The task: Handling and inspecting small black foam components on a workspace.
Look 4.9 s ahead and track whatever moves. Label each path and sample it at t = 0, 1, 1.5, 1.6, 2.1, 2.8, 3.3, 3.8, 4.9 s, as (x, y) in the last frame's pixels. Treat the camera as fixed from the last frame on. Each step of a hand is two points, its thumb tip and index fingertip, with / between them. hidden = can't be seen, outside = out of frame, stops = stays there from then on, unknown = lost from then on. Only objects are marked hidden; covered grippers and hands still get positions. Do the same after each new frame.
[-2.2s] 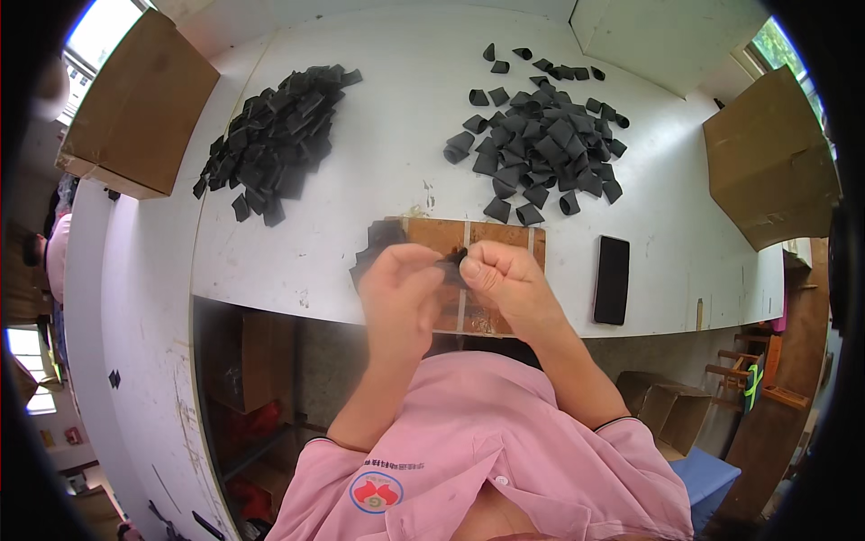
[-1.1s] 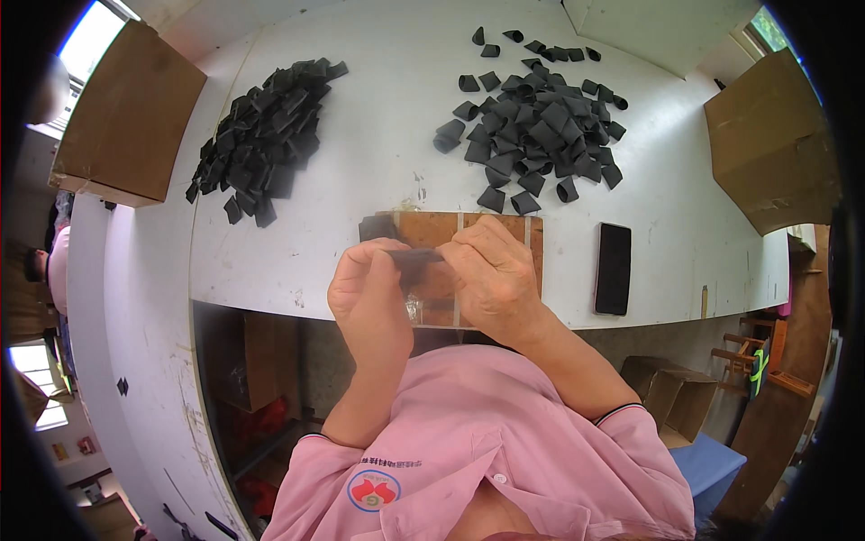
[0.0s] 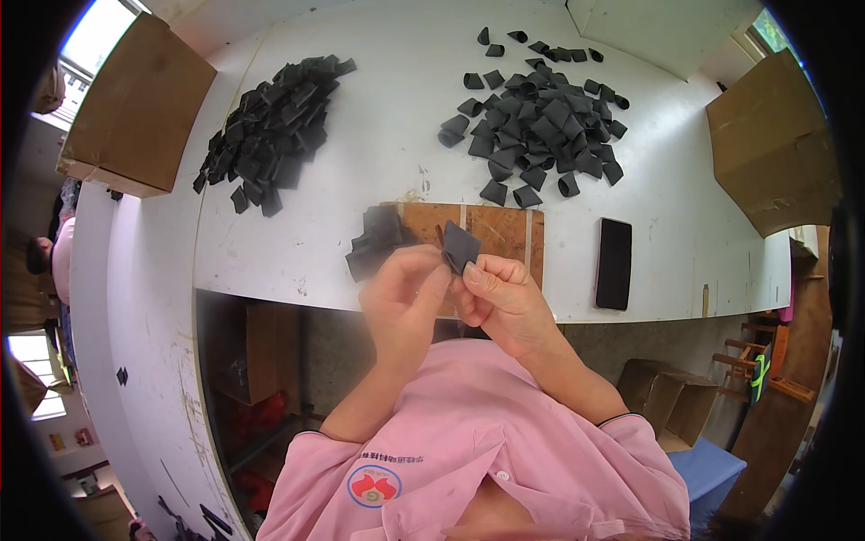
small black foam sleeve: (459, 248) (471, 284) (459, 287) (457, 289) hidden hidden hidden hidden hidden
small black foam sleeve: hidden hidden hidden hidden (368, 262) (428, 306) (454, 307) (467, 291) (447, 244)
left hand: (441, 277)/(437, 260) (453, 288)/(448, 269) (447, 283)/(447, 271) (449, 287)/(450, 282) (353, 269)/(349, 265) (410, 304)/(412, 304) (446, 305)/(445, 300) (454, 294)/(451, 281) (425, 243)/(426, 225)
right hand: (472, 262)/(466, 287) (476, 273)/(474, 274) (465, 280)/(465, 279) (463, 284)/(465, 285) (485, 254)/(477, 256) (444, 315)/(448, 313) (460, 310)/(463, 302) (478, 291)/(475, 293) (440, 262)/(463, 224)

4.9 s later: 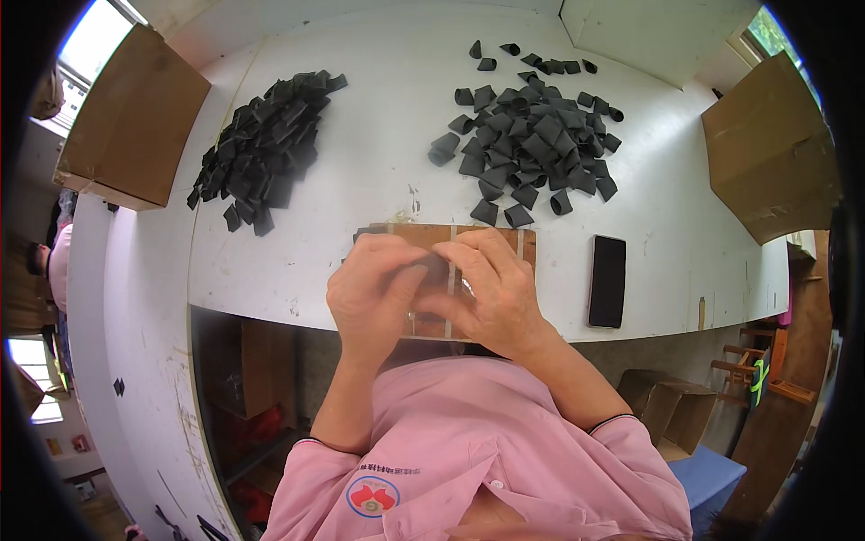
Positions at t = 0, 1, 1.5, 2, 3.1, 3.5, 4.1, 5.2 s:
small black foam sleeve: (432, 272) (402, 276) (404, 269) (464, 244) hidden hidden hidden hidden
small black foam sleeve: hidden hidden hidden hidden (375, 239) (336, 215) (435, 299) (444, 307)
left hand: (411, 270)/(411, 254) (374, 288)/(375, 279) (409, 263)/(407, 257) (411, 297)/(393, 258) (355, 233)/(355, 236) (314, 226)/(316, 225) (417, 318)/(417, 305) (423, 312)/(420, 293)
right hand: (426, 290)/(448, 252) (429, 278)/(440, 268) (431, 273)/(441, 265) (473, 262)/(468, 279) (484, 280)/(472, 292) (454, 310)/(453, 310) (437, 316)/(450, 315) (449, 309)/(457, 304)

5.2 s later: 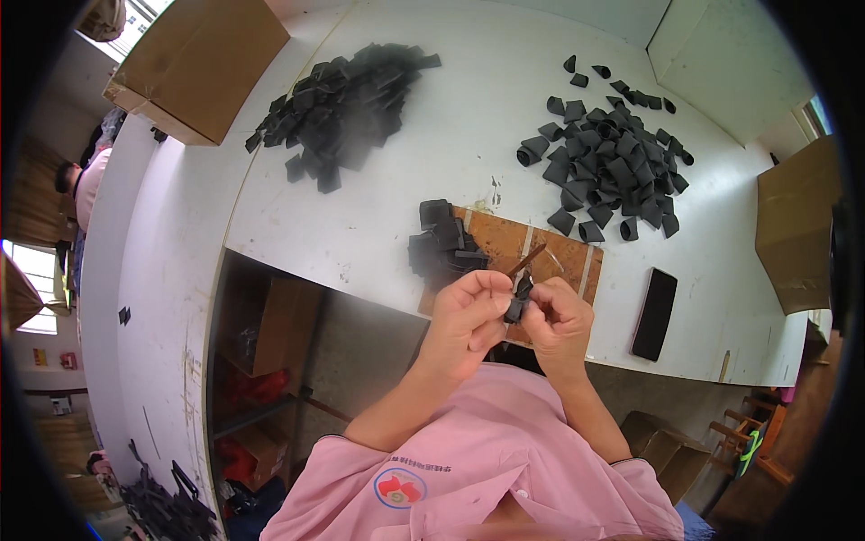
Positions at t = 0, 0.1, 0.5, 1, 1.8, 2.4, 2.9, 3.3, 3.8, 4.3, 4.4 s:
small black foam sleeve: (518, 300) (518, 298) (521, 272) (519, 254) (505, 248) (521, 252) (503, 252) (532, 257) (510, 255) (538, 247) (549, 243)
left hand: (500, 301)/(498, 282) (503, 305)/(502, 282) (496, 263)/(503, 240) (492, 237)/(502, 218) (475, 236)/(481, 237) (504, 247)/(497, 242) (484, 245)/(479, 248) (516, 251)/(509, 250) (484, 249)/(485, 244) (528, 246)/(528, 238) (537, 242)/(535, 236)
right hand: (520, 304)/(529, 300) (526, 301)/(528, 301) (539, 258)/(535, 283) (533, 236)/(528, 252) (524, 271)/(539, 250) (520, 273)/(536, 237) (524, 261)/(527, 243) (524, 270)/(530, 240) (514, 263)/(521, 250) (527, 262)/(531, 241) (534, 257)/(535, 238)

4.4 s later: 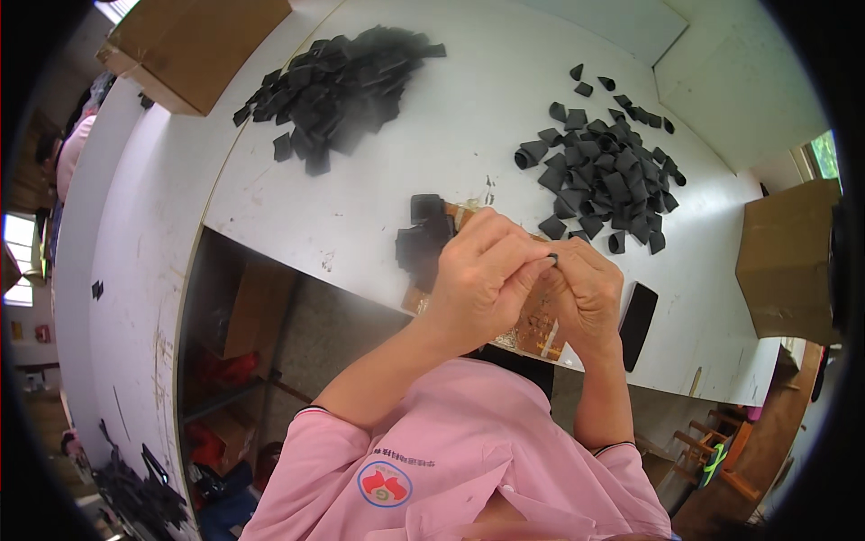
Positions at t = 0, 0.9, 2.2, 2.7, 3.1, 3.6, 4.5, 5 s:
small black foam sleeve: (427, 208) (421, 209) (520, 305) (510, 292) (502, 300) (527, 283) (515, 261) (514, 264)
left hand: (540, 258)/(540, 253) (406, 189)/(397, 185) (496, 306)/(500, 294) (501, 306)/(497, 298) (490, 292)/(489, 276) (495, 268)/(517, 233) (494, 248)/(503, 242) (499, 257)/(507, 244)
right hand: (533, 271)/(536, 252) (555, 281)/(553, 271) (540, 282)/(523, 296) (507, 307)/(521, 299) (514, 294)/(519, 294) (554, 253)/(542, 278) (516, 282)/(557, 252) (521, 283)/(538, 256)

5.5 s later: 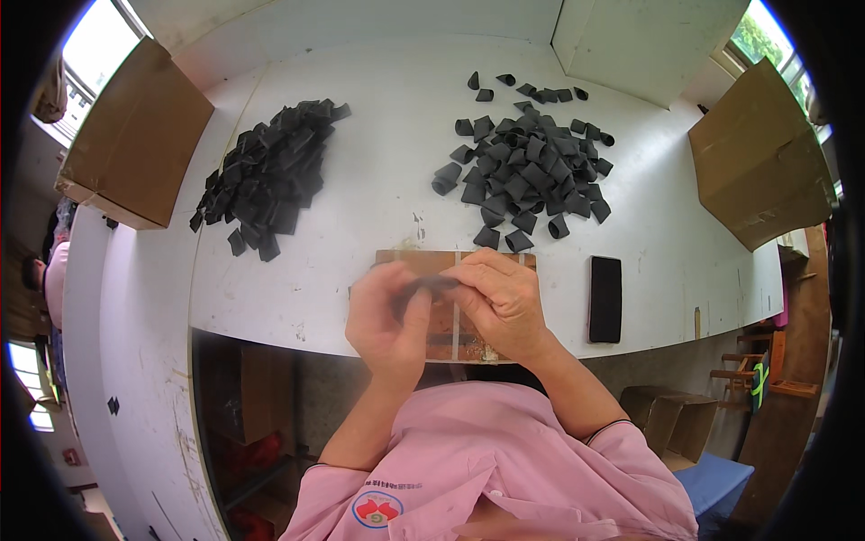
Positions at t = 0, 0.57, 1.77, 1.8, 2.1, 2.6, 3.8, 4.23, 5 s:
small black foam sleeve: (430, 285) (427, 295) (443, 289) (443, 288) (449, 281) (468, 323) hidden hidden hidden
left hand: (420, 291)/(412, 280) (411, 298)/(412, 295) (425, 284)/(427, 280) (425, 283)/(426, 281) (415, 291)/(421, 291) (451, 330)/(448, 322) (543, 433)/(544, 423) (617, 513)/(610, 506) (569, 533)/(586, 533)
right hand: (447, 294)/(448, 275) (445, 295)/(440, 284) (443, 298)/(448, 290) (444, 298)/(449, 290) (454, 292)/(460, 291) (465, 345)/(453, 356) (526, 285)/(529, 284) (537, 348)/(542, 346) (499, 361)/(504, 359)

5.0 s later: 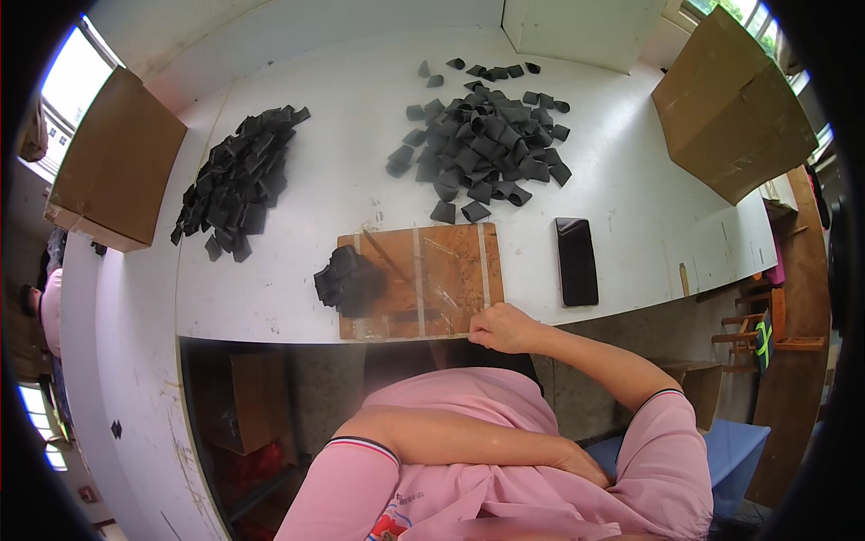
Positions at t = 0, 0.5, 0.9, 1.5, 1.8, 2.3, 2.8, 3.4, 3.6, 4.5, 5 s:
small black foam sleeve: hidden hidden hidden hidden hidden (352, 305) (394, 319) (426, 341) (423, 344) (397, 295) (382, 291)
left hand: (571, 514)/(590, 513) (584, 510)/(592, 512) (581, 500)/(588, 502) (579, 505)/(588, 499) (543, 404)/(550, 400) (354, 305)/(342, 302) (406, 328)/(405, 313) (399, 324)/(410, 323) (405, 336)/(408, 332) (391, 307)/(386, 286) (356, 297)/(357, 257)
right hand: (474, 337)/(480, 336) (471, 329)/(481, 335) (470, 324)/(480, 332) (473, 319)/(483, 330) (464, 314)/(469, 311) (472, 218)/(473, 195) (418, 310)/(415, 312) (430, 313)/(429, 318) (426, 318)/(426, 322) (412, 292)/(413, 293) (382, 258)/(393, 278)

